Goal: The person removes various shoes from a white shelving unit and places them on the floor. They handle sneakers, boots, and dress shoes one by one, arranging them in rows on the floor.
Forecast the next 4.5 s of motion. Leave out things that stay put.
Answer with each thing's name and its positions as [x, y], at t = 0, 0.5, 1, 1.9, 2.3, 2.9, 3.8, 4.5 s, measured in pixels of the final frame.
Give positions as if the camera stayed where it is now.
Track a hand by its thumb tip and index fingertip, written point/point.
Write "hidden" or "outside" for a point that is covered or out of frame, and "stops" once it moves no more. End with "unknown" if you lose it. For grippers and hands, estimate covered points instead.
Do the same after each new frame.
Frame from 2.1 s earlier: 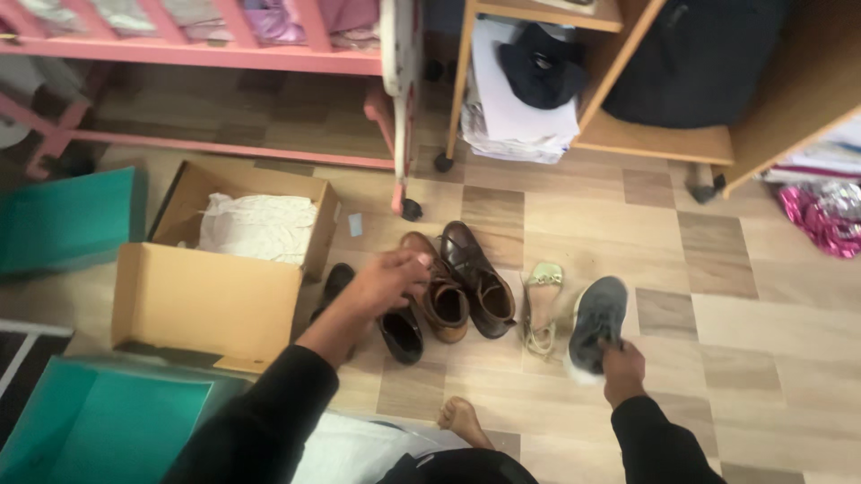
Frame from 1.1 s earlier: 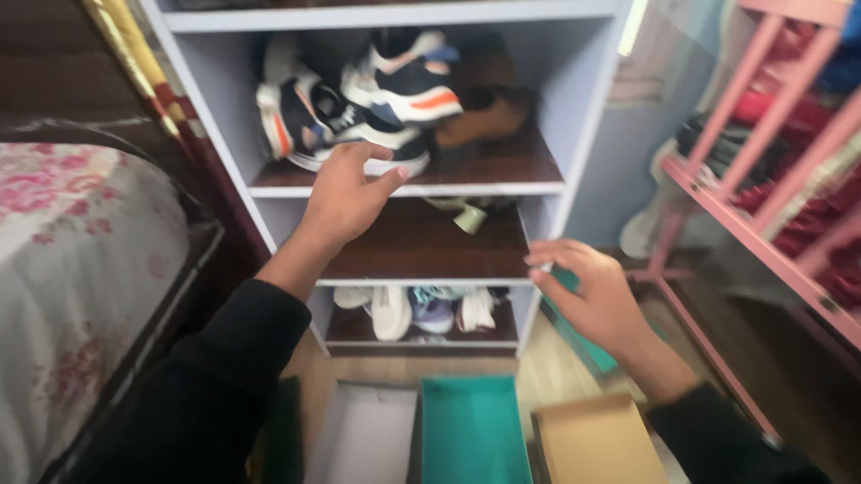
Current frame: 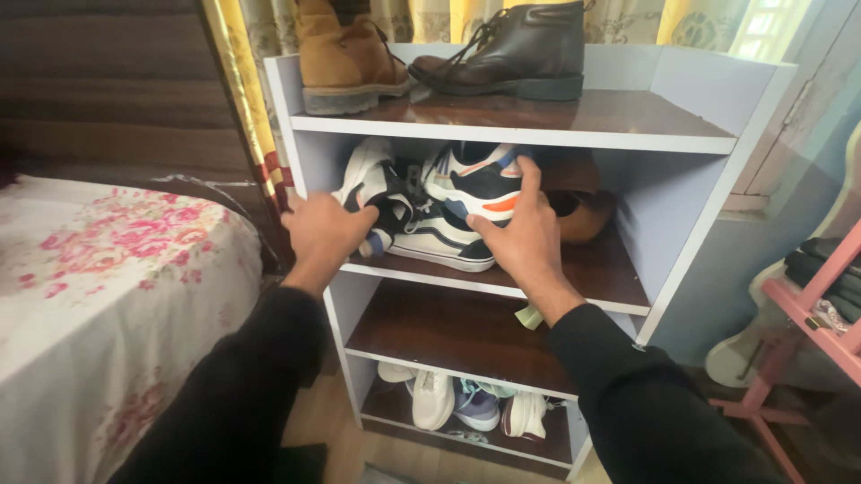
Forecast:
chunky white sneaker with blue stripes and orange heel: [373, 188] [310, 298] outside hidden hidden hidden hidden hidden
chunky white sneaker with blue stripes and orange heel: [474, 181] [528, 271] outside hidden hidden hidden hidden hidden
left hand: [371, 213]/[325, 208] [296, 356]/[253, 331] outside unknown
right hand: [472, 217]/[522, 155] [538, 385]/[642, 334] outside unknown

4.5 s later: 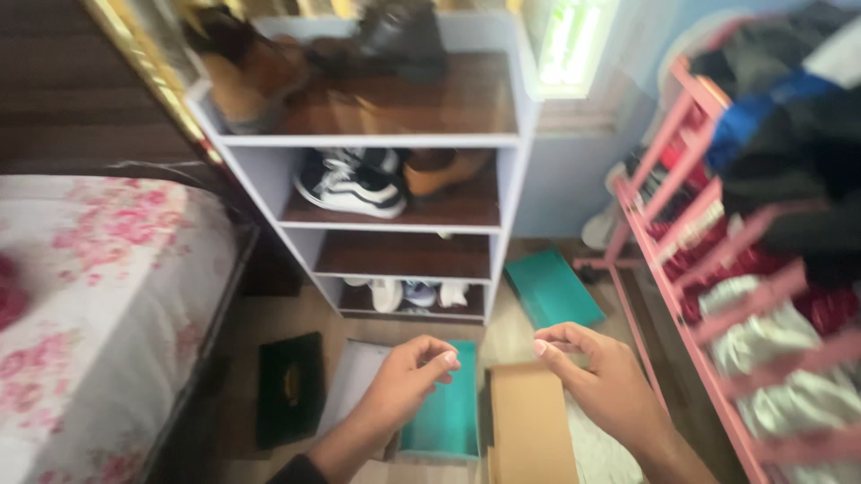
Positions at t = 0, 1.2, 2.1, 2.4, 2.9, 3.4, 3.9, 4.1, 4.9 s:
tan lace-up boot: [249, 77] [206, 54] outside outside outside outside outside stops
dark brown lace-up boot: [383, 46] [346, 50] outside outside outside outside outside stops
left hand: [451, 358]/[455, 359] [227, 110]/[209, 103] outside outside outside outside outside outside [196, 428]/[209, 419]
right hand: [539, 344]/[542, 341] [404, 87]/[413, 73] outside outside outside outside outside outside [326, 375]/[324, 374]

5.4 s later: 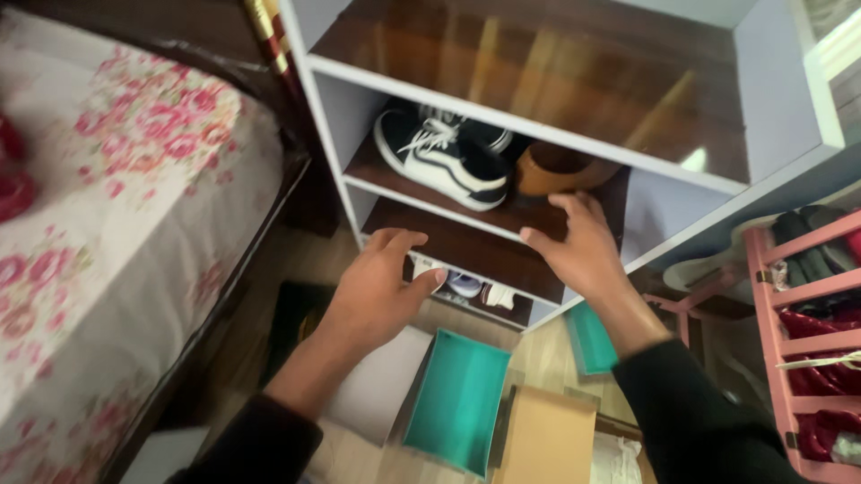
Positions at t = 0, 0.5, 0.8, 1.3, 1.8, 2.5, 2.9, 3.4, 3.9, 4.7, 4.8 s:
black and white skate shoe: [440, 159] [442, 155] [444, 182] [304, 405] outside outside outside outside stops
tan leather loafer: [562, 168] [554, 183] [555, 215] [375, 357] outside outside outside outside stops
left hand: [438, 273]/[419, 237] [492, 219]/[489, 179] [468, 246]/[456, 228] outside/[307, 481] outside outside outside outside outside [268, 450]/[266, 412] [355, 381]/[344, 346]
right hand: [527, 235]/[556, 193] [515, 217]/[545, 188] [520, 270]/[542, 253] [394, 483]/[402, 453] outside outside outside outside outside [428, 398]/[427, 377] [478, 340]/[479, 315]

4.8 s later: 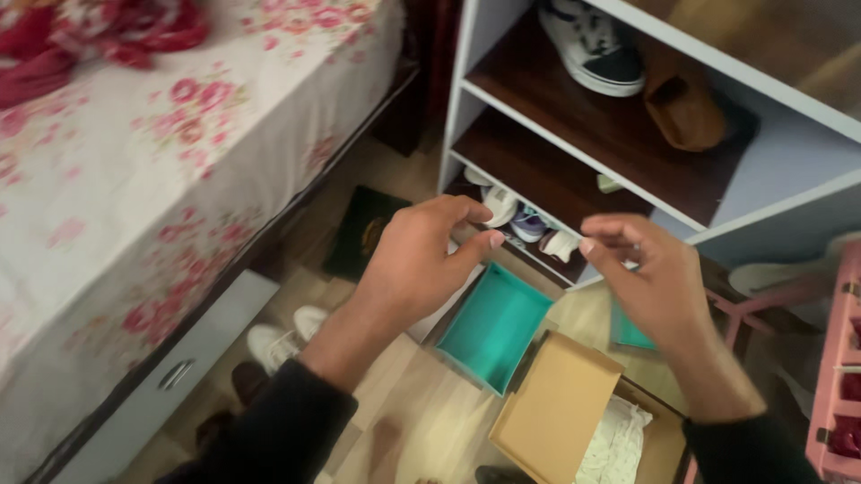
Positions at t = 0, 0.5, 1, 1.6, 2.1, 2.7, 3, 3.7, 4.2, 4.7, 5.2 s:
black and white skate shoe: [589, 46] [589, 46] [636, 79] [575, 106] [386, 345] outside outside outside stops
tan leather loafer: [679, 97] [679, 97] [678, 111] [654, 163] [448, 355] outside outside outside stops
left hand: [496, 238]/[484, 215] [607, 119]/[600, 60] [595, 108]/[600, 70] [520, 167]/[536, 148] [355, 427]/[375, 388] outside outside outside [337, 277]/[340, 262] [513, 228]/[500, 225] [512, 235]/[501, 216]
right hand: [586, 244]/[589, 226] [655, 147]/[705, 106] [683, 131]/[700, 118] [668, 233]/[667, 213] [490, 410]/[488, 385] outside outside [267, 483]/[263, 470] [405, 333]/[396, 321] [539, 281]/[538, 273] [551, 265]/[564, 257]

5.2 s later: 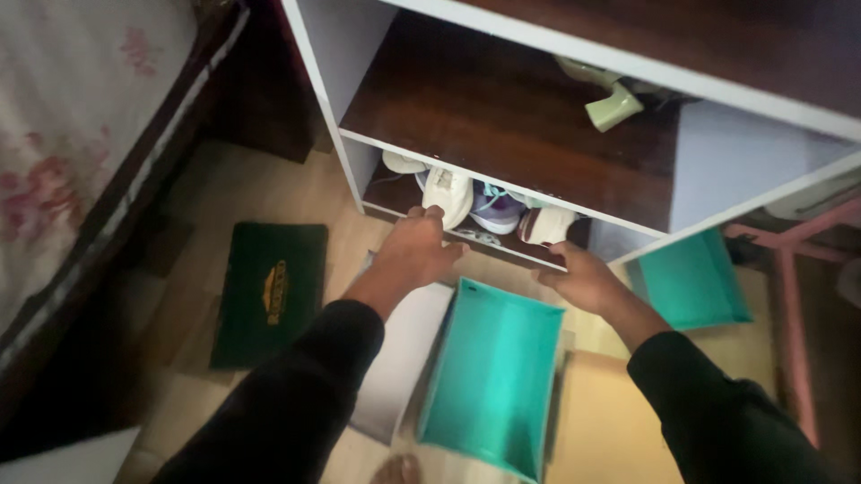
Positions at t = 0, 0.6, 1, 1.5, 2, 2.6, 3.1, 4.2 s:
white sneaker with maroon heel: [448, 196] [447, 197] [441, 227] [344, 350] outside outside hidden hidden
white sneaker with maroon heel: [546, 225] [541, 230] [555, 257] [533, 375] outside hidden outside hidden
left hand: [462, 250]/[436, 220] [456, 228]/[419, 196] [437, 266]/[433, 261] [367, 428]/[364, 384] outside outside outside outside
right hand: [536, 276]/[549, 255] [530, 243]/[572, 221] [552, 270]/[559, 259] [547, 455]/[594, 359] outside outside outside outside

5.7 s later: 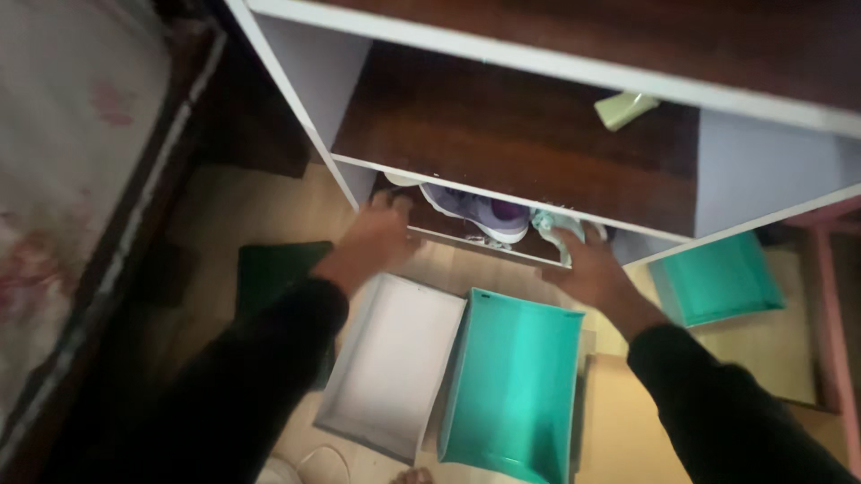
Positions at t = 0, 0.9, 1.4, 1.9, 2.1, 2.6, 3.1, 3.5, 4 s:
purple sneaker with white sole: [401, 179] [422, 176] [394, 215] outside outside outside hidden hidden hidden
mint green sneaker: [556, 231] [546, 222] [580, 276] [537, 473] outside outside outside outside outside
left hand: [419, 244]/[403, 201] [431, 194]/[414, 166] [392, 250]/[388, 247] outside outside outside unknown
right hand: [539, 275]/[554, 228] [564, 245]/[568, 200] [586, 305]/[594, 280] outside/[562, 467] outside outside outside outside outside

